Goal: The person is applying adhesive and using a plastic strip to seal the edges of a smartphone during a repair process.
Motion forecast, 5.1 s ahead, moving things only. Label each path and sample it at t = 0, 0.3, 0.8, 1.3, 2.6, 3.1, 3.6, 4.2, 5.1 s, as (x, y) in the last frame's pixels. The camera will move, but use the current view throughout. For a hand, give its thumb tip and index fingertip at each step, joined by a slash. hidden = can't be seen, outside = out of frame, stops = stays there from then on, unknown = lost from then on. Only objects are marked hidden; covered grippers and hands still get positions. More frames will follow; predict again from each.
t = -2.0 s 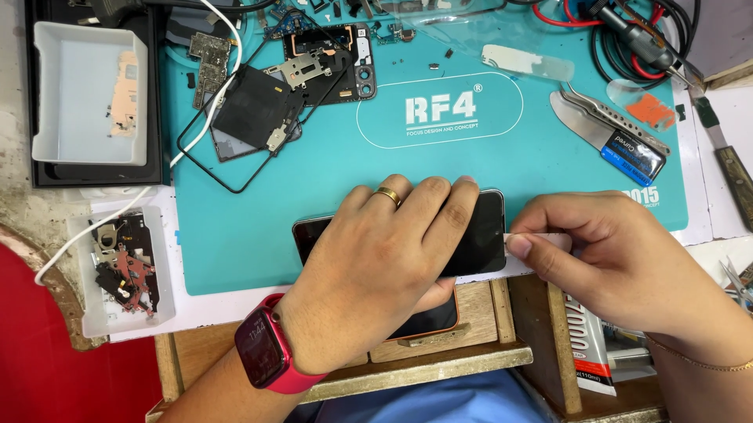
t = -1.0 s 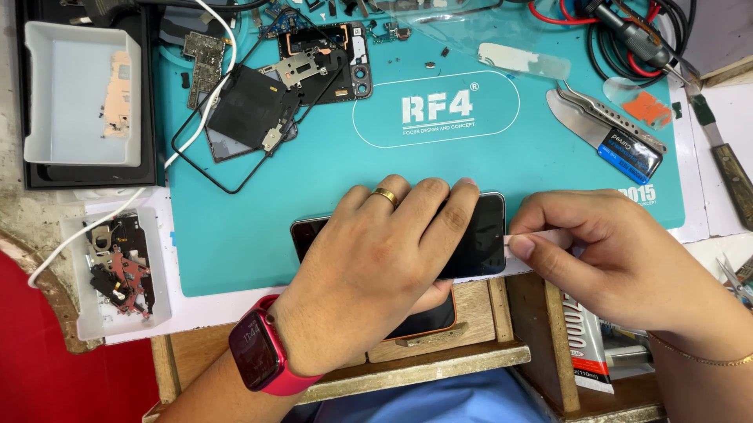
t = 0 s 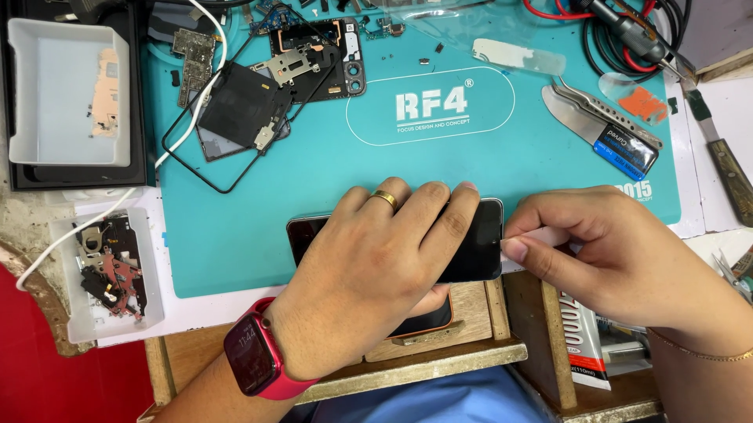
black smartphone: (395, 246) (395, 243) (392, 242) (393, 242) (396, 248) (378, 228) (377, 230) stops
thin pale plastic strip: (537, 240) (536, 238) (533, 233) (535, 234) (535, 234) (506, 206) stops
translucent squeeze bottle with needle tip: hidden hidden hidden hidden hidden outside outside (645, 163) hidden
left hand: (435, 283)/(463, 188) (434, 276)/(459, 187) (436, 277)/(455, 184) (434, 271)/(454, 186) (441, 283)/(462, 190) (430, 260)/(436, 163) (432, 269)/(431, 169) (431, 273)/(431, 174) (441, 277)/(438, 179)
right hand: (506, 247)/(516, 270) (508, 247)/(518, 272) (510, 238)/(518, 260) (517, 235)/(518, 257) (508, 240)/(521, 268) unknown

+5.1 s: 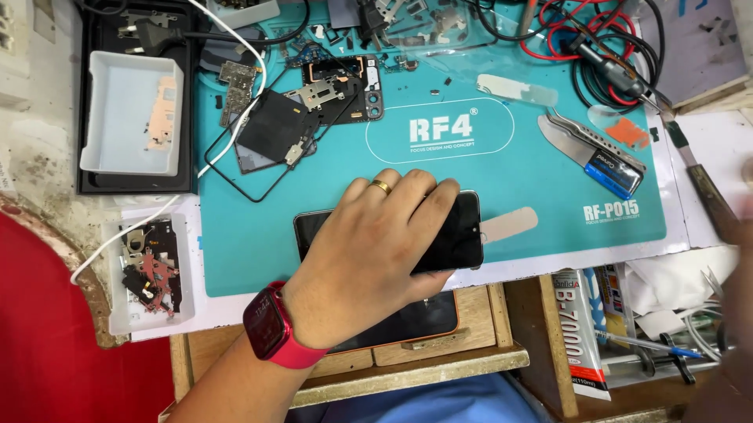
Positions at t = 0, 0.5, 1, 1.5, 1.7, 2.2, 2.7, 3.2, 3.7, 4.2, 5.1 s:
left hand: (448, 280)/(448, 191) (444, 285)/(451, 199) (449, 275)/(455, 191) (443, 284)/(458, 195) (442, 283)/(457, 198) (452, 277)/(453, 192) (454, 277)/(456, 192) (451, 286)/(460, 193) (458, 281)/(457, 193) (452, 289)/(460, 197) (449, 294)/(464, 199)
right hand: (614, 196)/(611, 168) (492, 244)/(518, 278) (489, 237)/(523, 273) (490, 238)/(527, 273) (492, 234)/(525, 271) (493, 227)/(518, 275) (494, 230)/(517, 265) (492, 233)/(509, 262) (496, 223)/(517, 258) (497, 231)/(516, 263) (498, 232)/(509, 262)

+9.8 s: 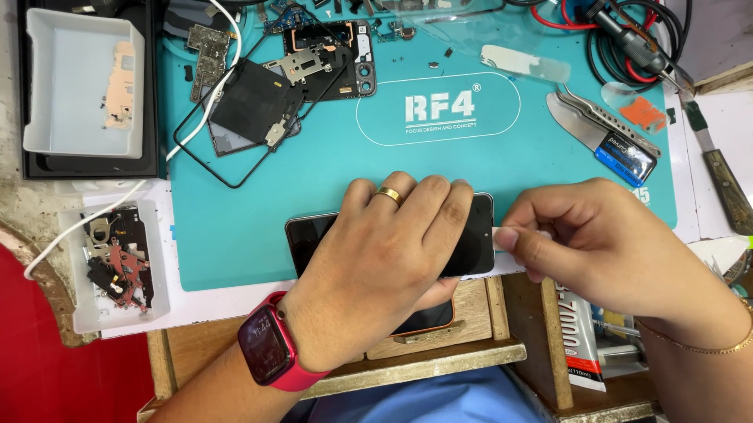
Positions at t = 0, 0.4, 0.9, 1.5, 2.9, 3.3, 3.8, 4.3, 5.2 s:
thin pale plastic strip: (524, 236) (520, 225) (521, 221) (529, 228) (524, 224) (524, 225) (522, 221) (524, 215) (530, 215)
right hand: (500, 237)/(519, 267) (498, 223)/(503, 251) (498, 221)/(504, 247) (511, 230)/(509, 253) (504, 219)/(510, 243) (502, 221)/(510, 245) (502, 221)/(508, 248) (505, 214)/(509, 239) (505, 215)/(510, 240)

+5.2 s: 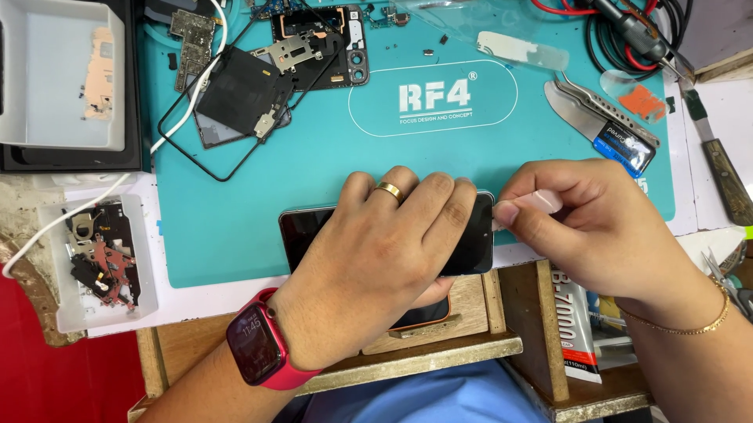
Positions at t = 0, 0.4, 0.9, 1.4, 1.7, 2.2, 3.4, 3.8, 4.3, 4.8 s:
right hand: (502, 208)/(507, 234) (503, 207)/(507, 231) (500, 211)/(511, 238) (507, 211)/(507, 222) (500, 224)/(513, 252) (499, 208)/(511, 245) (499, 217)/(518, 253) (504, 206)/(498, 231) (510, 211)/(505, 218) (497, 211)/(503, 226)

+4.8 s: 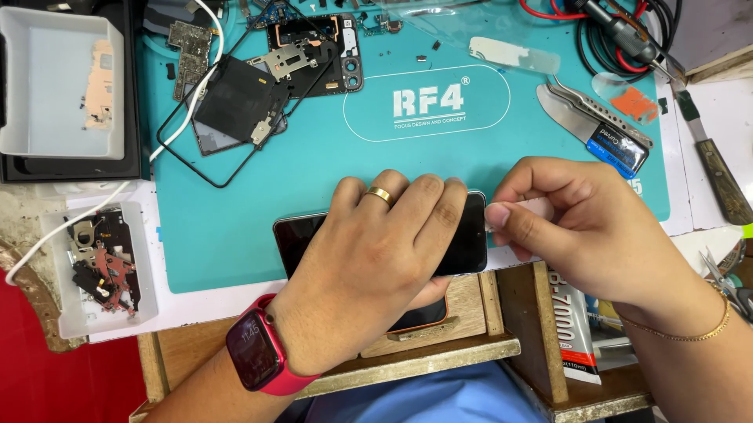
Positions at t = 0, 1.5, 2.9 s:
black smartphone: (381, 244) (372, 234) (370, 233)
thin pale plastic strip: (520, 213) (498, 188) (498, 188)
left hand: (440, 282)/(450, 186) (440, 267)/(428, 179) (439, 277)/(433, 183)

